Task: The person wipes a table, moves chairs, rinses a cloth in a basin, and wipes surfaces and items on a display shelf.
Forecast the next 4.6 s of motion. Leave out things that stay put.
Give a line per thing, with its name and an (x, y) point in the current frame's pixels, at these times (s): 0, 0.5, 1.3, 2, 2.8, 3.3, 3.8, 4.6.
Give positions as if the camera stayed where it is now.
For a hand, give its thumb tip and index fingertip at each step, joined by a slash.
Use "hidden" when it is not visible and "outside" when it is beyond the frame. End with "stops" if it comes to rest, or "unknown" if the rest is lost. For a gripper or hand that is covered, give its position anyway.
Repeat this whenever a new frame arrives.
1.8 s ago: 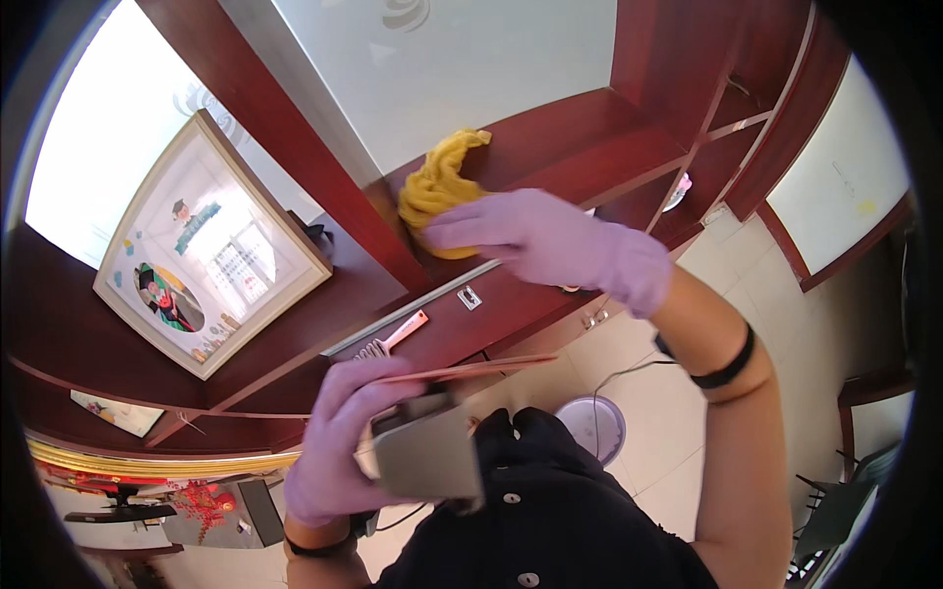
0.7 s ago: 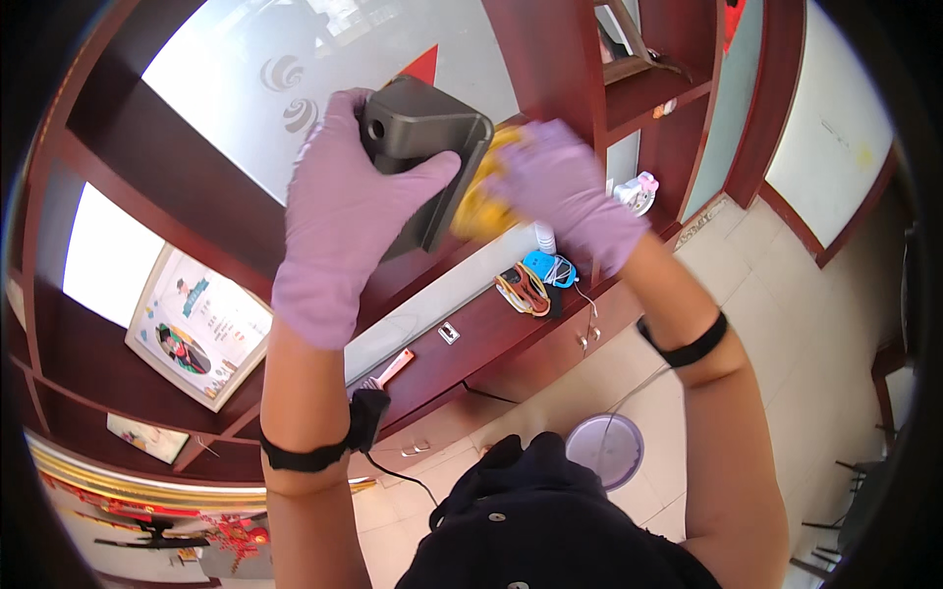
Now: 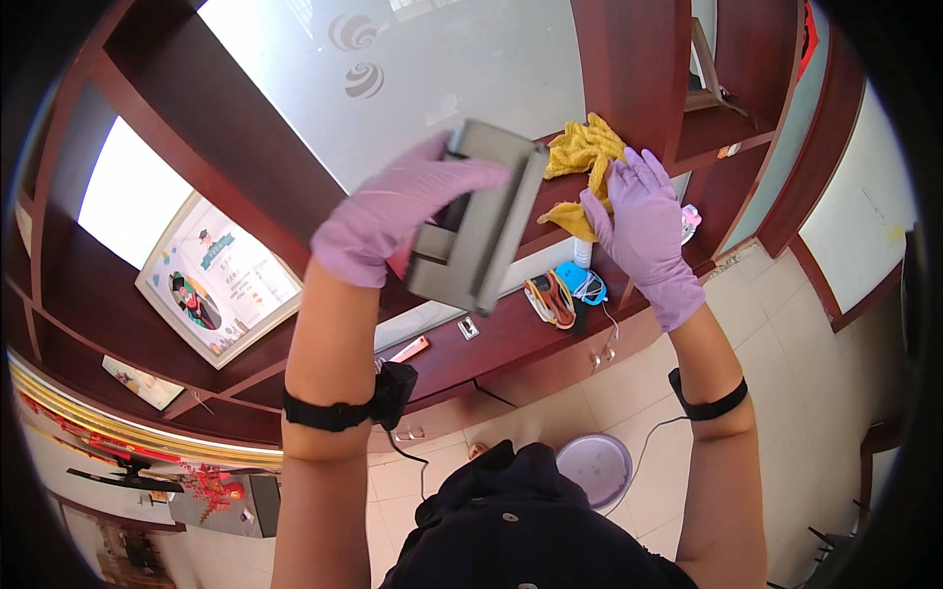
yellow cleaning cloth: (584, 162) (582, 160) (282, 179) (357, 248) (315, 203) (370, 301) outside (599, 13)
gray plastic desk organizer: (474, 218) (469, 181) (415, 206) stops
thin red booklet: (398, 262) (465, 236) (447, 245) stops
left hand: (513, 161)/(495, 151) (467, 180)/(440, 146) (254, 282)/(288, 215) (320, 263)/(350, 210) (289, 374)/(281, 326) (296, 358)/(275, 315) (324, 320)/(300, 270) (343, 324)/(307, 268)
right hand: (593, 192)/(617, 163) (589, 187)/(620, 162) (265, 222)/(271, 167) (296, 278)/(281, 214) (312, 220)/(298, 208) (352, 333)/(348, 321) outside (566, 36)/(551, 15)

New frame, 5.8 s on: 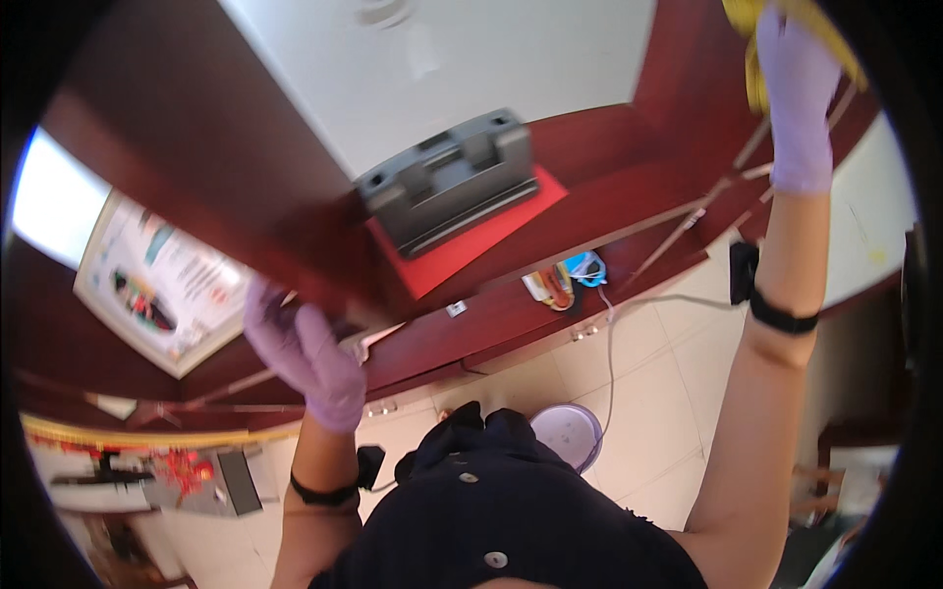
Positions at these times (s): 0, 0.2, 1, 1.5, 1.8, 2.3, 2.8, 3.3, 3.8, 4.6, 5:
yellow cleaning cloth: (709, 130) (707, 147) (230, 394) (312, 357) (288, 368) (369, 325) (338, 322) (252, 349) (232, 305) (343, 389) (249, 390)
framed graduation certificate: (162, 287) (162, 287) (162, 287) (162, 287) (170, 273) (185, 273) (171, 437) (187, 497) (156, 416) (139, 317) (162, 296)
left hand: (302, 313)/(264, 271) (301, 318)/(278, 276) (226, 502)/(198, 493) (177, 443)/(137, 410) (184, 310)/(130, 312) (154, 318)/(154, 298) (143, 502)/(136, 482) (169, 540)/(166, 515) (144, 500)/(146, 475) (127, 332)/(132, 314) (148, 310)/(129, 290)

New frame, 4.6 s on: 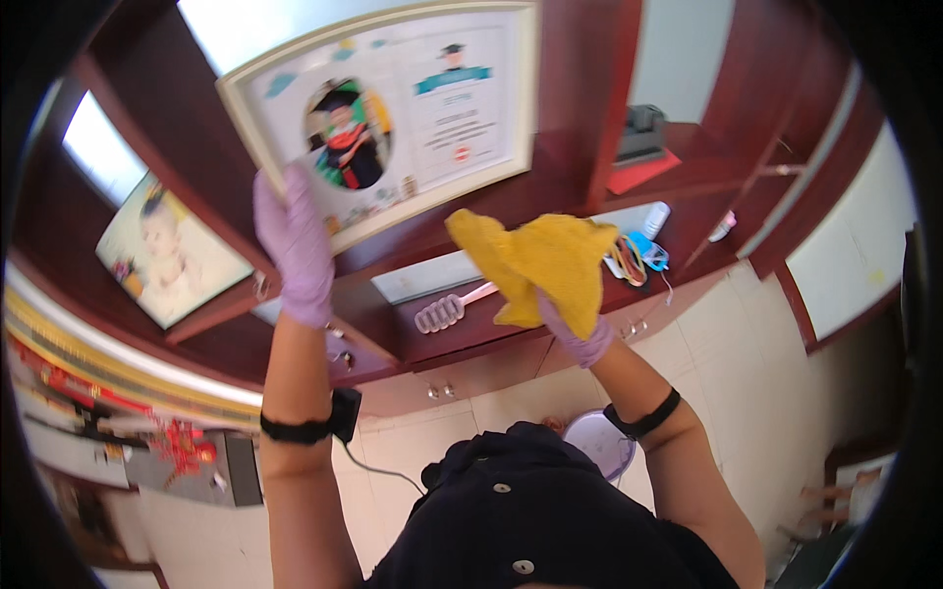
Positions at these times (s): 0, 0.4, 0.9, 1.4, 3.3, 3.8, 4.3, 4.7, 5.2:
yellow cleaning cloth: (542, 265) (398, 286) (460, 263) (234, 201) hidden hidden (70, 223) (159, 315) (25, 240)
framed graduation certificate: (390, 121) (388, 133) (231, 191) stops
left hand: (289, 170)/(295, 161) (300, 175)/(271, 155) (300, 369)/(273, 321) (253, 408)/(251, 384) (163, 365)/(172, 343) (147, 350)/(143, 326) (160, 354)/(146, 326) (166, 353)/(162, 353) (166, 351)/(168, 353)
right hand: (518, 269)/(514, 245) (363, 296)/(340, 277) (412, 283)/(404, 257) (209, 204)/(172, 154) unknown

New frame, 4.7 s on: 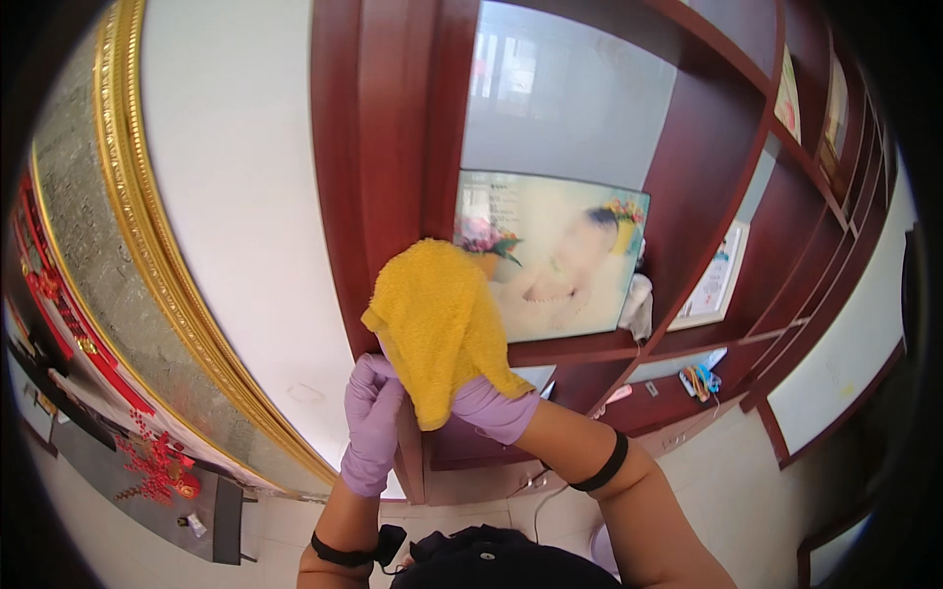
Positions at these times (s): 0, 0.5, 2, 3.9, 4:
yellow cleaning cloth: (439, 324) outside (636, 361) (588, 378) (567, 374)
baby photo plaque: (553, 258) (553, 258) (553, 258) (472, 566) (469, 573)
left hand: (397, 378)/(400, 376) (397, 375)/(408, 379) (491, 357)/(447, 289) (386, 538)/(412, 526) (380, 545)/(405, 532)
right hand: (378, 343)/(377, 311) (358, 42)/outside (585, 413)/(608, 338) (553, 389)/(541, 365) (524, 388)/(512, 363)

